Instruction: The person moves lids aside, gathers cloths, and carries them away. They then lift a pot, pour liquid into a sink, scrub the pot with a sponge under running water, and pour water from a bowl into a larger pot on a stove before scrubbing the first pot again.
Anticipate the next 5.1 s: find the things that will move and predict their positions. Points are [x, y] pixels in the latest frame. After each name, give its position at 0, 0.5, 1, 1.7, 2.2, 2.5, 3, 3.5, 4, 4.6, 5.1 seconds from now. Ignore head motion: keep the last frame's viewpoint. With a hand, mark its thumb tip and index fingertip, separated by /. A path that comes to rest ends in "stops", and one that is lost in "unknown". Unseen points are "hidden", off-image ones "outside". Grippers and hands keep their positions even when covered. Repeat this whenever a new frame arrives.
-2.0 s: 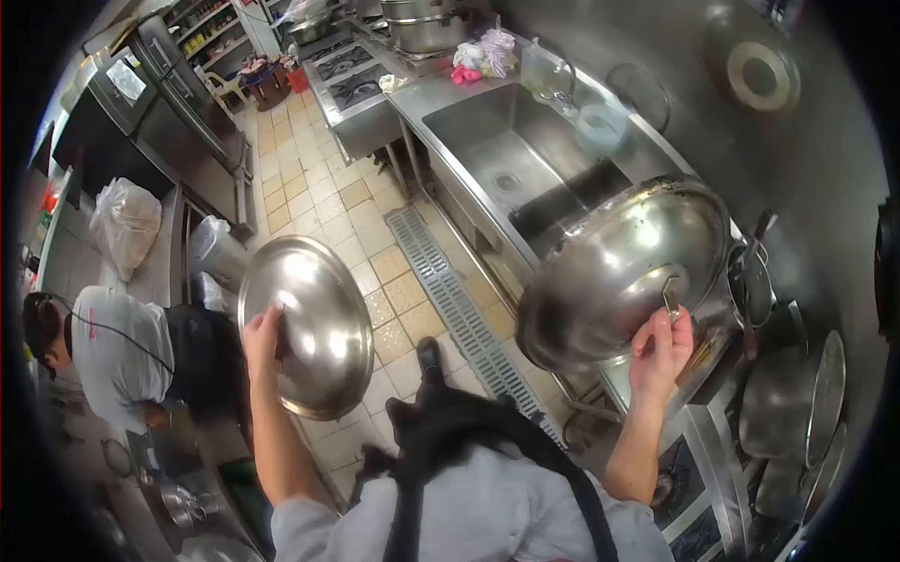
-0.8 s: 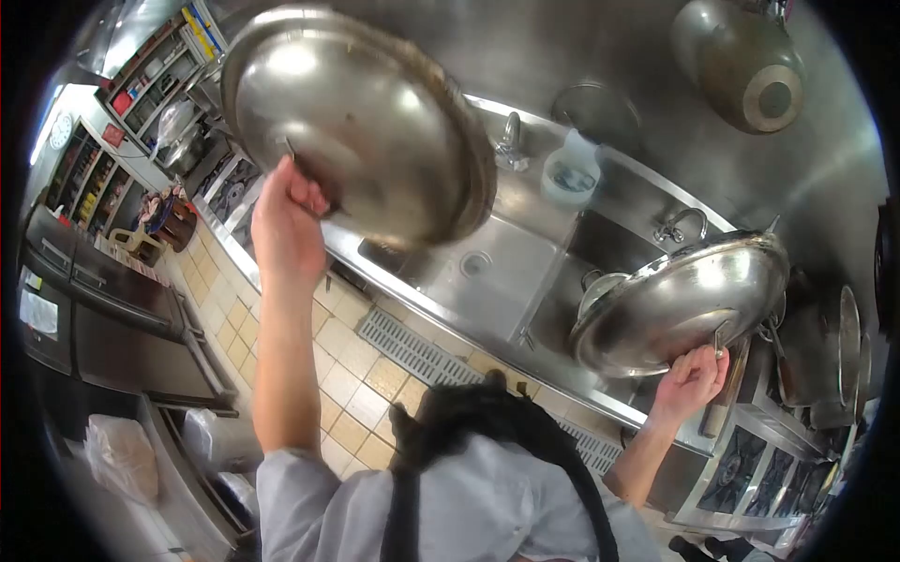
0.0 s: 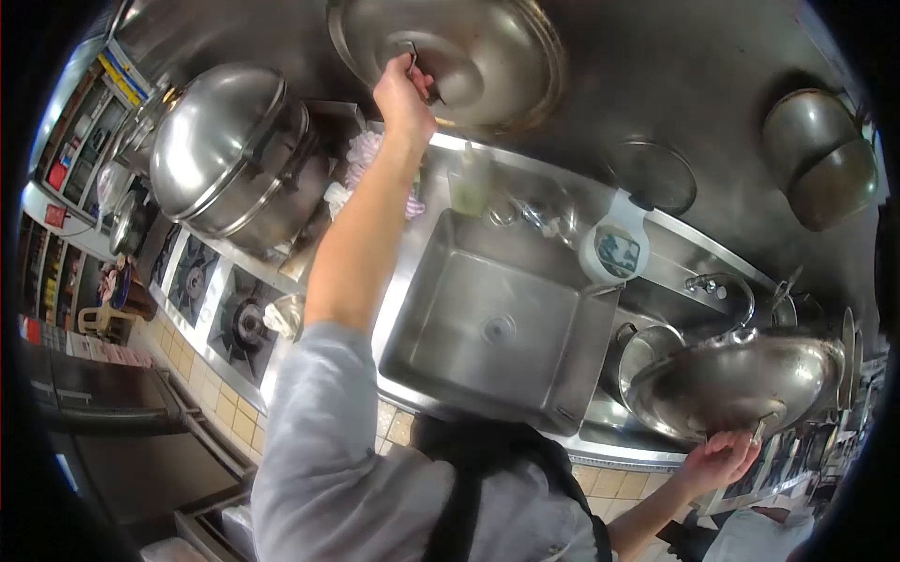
large steel pot lid: [447, 56] [446, 84] stops
steel pot lid with dented rim: [735, 385] [724, 369] [708, 370] [728, 369] [720, 151] [628, 121] [605, 137] [599, 130] stops
bundle of pink and white cloths: [368, 171] [368, 171] [368, 171] [368, 171] [368, 171] [368, 171] [368, 171] [368, 171] [368, 171] [368, 171] [369, 203]
left hand: [404, 55]/[410, 68] [417, 96]/[423, 100] [586, 147]/[580, 142] [709, 265]/[709, 246] [627, 98]/[634, 71] [543, 89]/[539, 75] [473, 258]/[470, 230] [356, 444]/[344, 432] [342, 378]/[335, 364] [340, 234]/[318, 229] [361, 227]/[347, 221]
right hand: [748, 437]/[746, 439] [738, 429]/[739, 426] [717, 424]/[715, 426] [729, 418]/[729, 421] [702, 206]/[707, 195] [610, 164]/[613, 158] [604, 177]/[606, 169] [634, 267]/[628, 257] [485, 316]/[481, 297] [361, 160]/[361, 134] [364, 174]/[379, 161]

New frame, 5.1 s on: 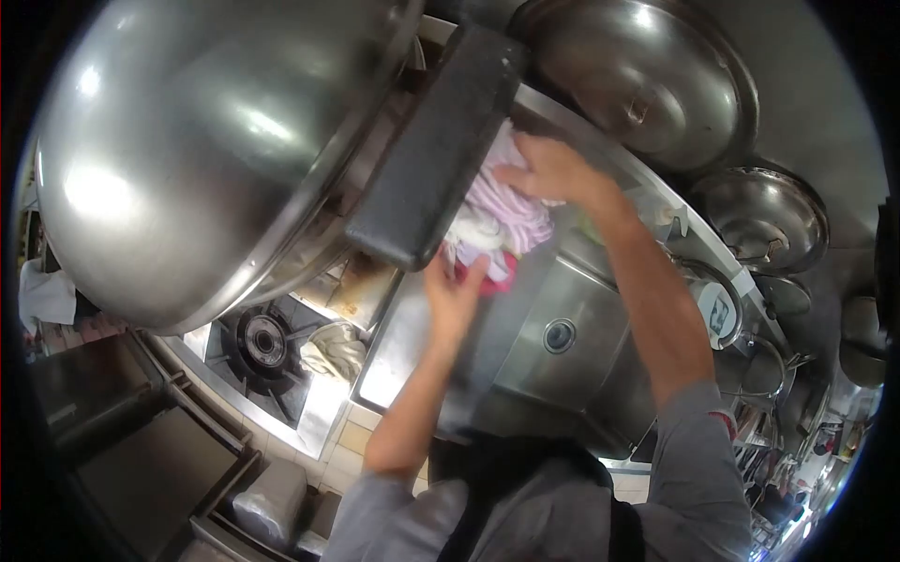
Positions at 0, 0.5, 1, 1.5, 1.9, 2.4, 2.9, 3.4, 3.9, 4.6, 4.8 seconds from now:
bundle of pink and white cloths: [495, 218] [478, 266] [473, 291] [465, 341] [562, 399] [594, 522] outside outside outside outside outside
left hand: [483, 260]/[448, 236] [443, 363]/[413, 344] [470, 351]/[430, 332] [459, 371]/[443, 349] [548, 449]/[505, 397] [590, 541]/[550, 515] outside outside outside outside outside
right hand: [501, 175]/[514, 147] [498, 190]/[504, 153] [496, 219]/[504, 190] [494, 291]/[486, 276] [638, 329]/[609, 310] [653, 430]/[618, 416] [602, 522]/[571, 503] outside outside outside outside

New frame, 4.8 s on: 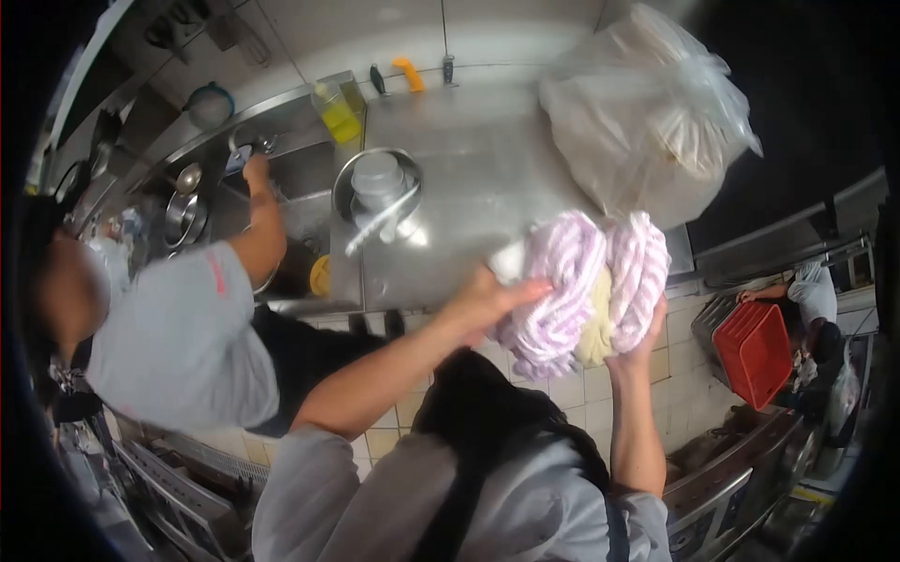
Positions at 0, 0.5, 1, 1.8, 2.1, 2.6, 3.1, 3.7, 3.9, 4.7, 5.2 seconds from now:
bundle of pink and white cloths: [581, 292] [467, 56] [618, 131] hidden hidden hidden hidden hidden hidden hidden hidden
left hand: [548, 286]/[545, 254] [438, 56]/[412, 34] [607, 226]/[636, 212] [603, 420]/[607, 410] [623, 425]/[629, 429] [615, 540]/[621, 540] outside unknown
right hand: [661, 287]/[632, 259] [515, 93]/[540, 79] [641, 388]/[641, 386] [484, 532]/[484, 527] [495, 525]/[494, 518] [462, 530]/[460, 524] outside outside outside outside outside

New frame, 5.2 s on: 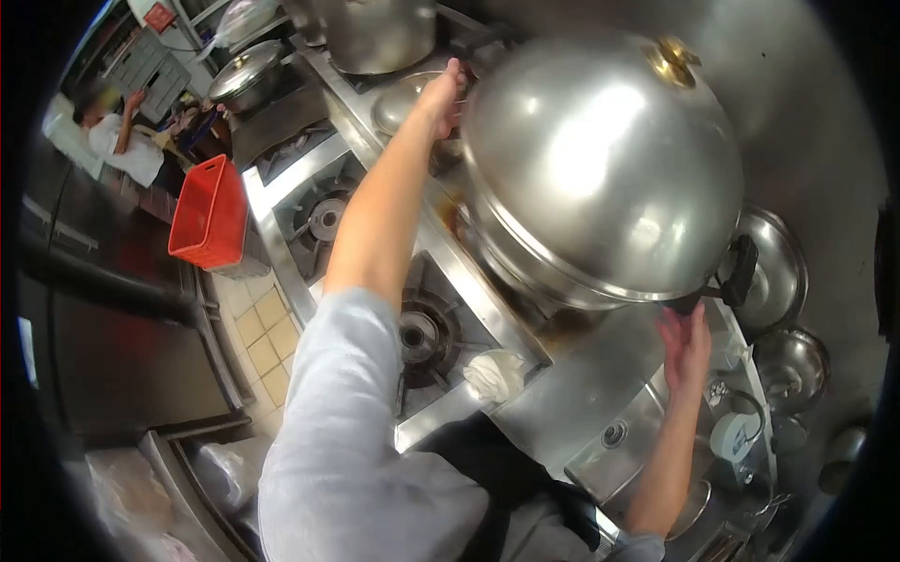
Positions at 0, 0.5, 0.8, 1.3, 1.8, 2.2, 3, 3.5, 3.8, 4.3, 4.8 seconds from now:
domed steel steamer top with brass knob: [598, 169] [602, 174] [594, 183] [602, 175] [602, 161] [607, 166] [352, 170] [334, 282] [353, 284] stops
large steel pot with black handles: [527, 274] [527, 274] [527, 274] [527, 274] [527, 274] [527, 274] [527, 274] [527, 274] [527, 274] [527, 274] [574, 208]
left hand: [453, 63]/[470, 80] [481, 78]/[491, 88] [443, 38]/[479, 57] [492, 37]/[500, 59] outside/[487, 23] [476, 25]/[489, 42] [222, 100]/[239, 106] [211, 253]/[231, 252] [239, 249]/[262, 248] [328, 63]/[333, 63] [503, 89]/[492, 90]
right hand: [698, 308]/[687, 297] [690, 303]/[690, 297] [691, 300]/[691, 294] [749, 289]/[735, 277] [724, 285]/[716, 277] [756, 287]/[750, 276] [555, 236]/[572, 198] [452, 317]/[458, 293] [462, 344]/[466, 318] [647, 341]/[646, 332] [702, 286]/[694, 276]

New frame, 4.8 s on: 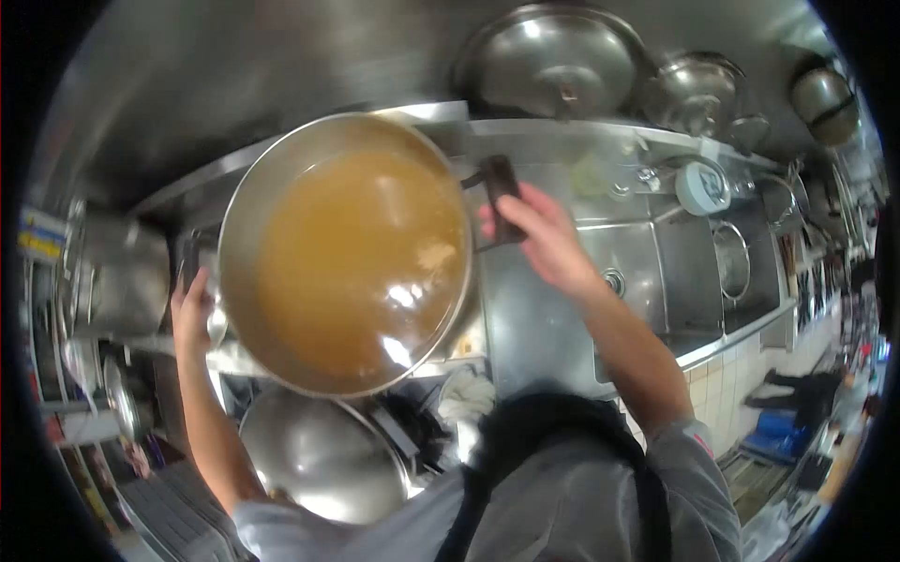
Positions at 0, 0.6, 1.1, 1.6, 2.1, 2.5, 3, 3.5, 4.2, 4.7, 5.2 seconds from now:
large steel pot with black handles: [346, 256] [380, 274] [559, 315] [697, 342] [727, 329] [716, 305] [703, 295] [716, 332] [634, 292] [637, 273] [640, 280]
left hand: [201, 267]/[202, 268] [180, 263]/[197, 267] [330, 246]/[351, 252] [631, 263]/[634, 272] [646, 249]/[653, 258] [660, 255]/[653, 258] [652, 267]/[646, 275] [671, 278]/[659, 281] [587, 222]/[568, 222] [630, 213]/[611, 199] [650, 172]/[638, 174]
right hand: [507, 200]/[491, 192] [564, 239]/[555, 224] [737, 349]/[734, 333] [800, 380]/[797, 365] [822, 362]/[822, 345] [806, 299]/[806, 282] [773, 237]/[763, 223] [753, 221]/[740, 192] [720, 313]/[720, 309] [707, 310]/[712, 300] [696, 335]/[695, 323]

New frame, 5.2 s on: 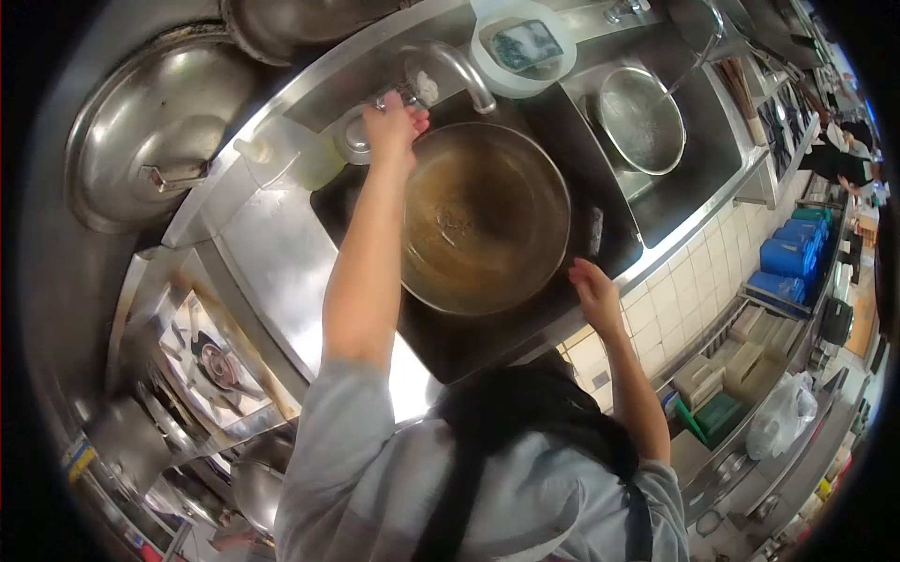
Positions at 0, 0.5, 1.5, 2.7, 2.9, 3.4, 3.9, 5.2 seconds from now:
blue-green sponge: [525, 46] [525, 46] [525, 46] [486, 203] [507, 234] [497, 147] [480, 193] [507, 296]
left hand: [393, 92]/[389, 98] [433, 108]/[460, 123] [498, 311]/[493, 297] [501, 213]/[463, 194] [515, 257]/[491, 231] [376, 191]/[351, 189] [385, 218]/[360, 211] [379, 203]/[365, 214]
right hand: [581, 280]/[577, 259] [585, 284]/[579, 266] [604, 276]/[598, 263] [573, 254]/[569, 228] [510, 232]/[504, 203] [473, 153]/[477, 149] [476, 205]/[475, 175] [507, 293]/[512, 291]

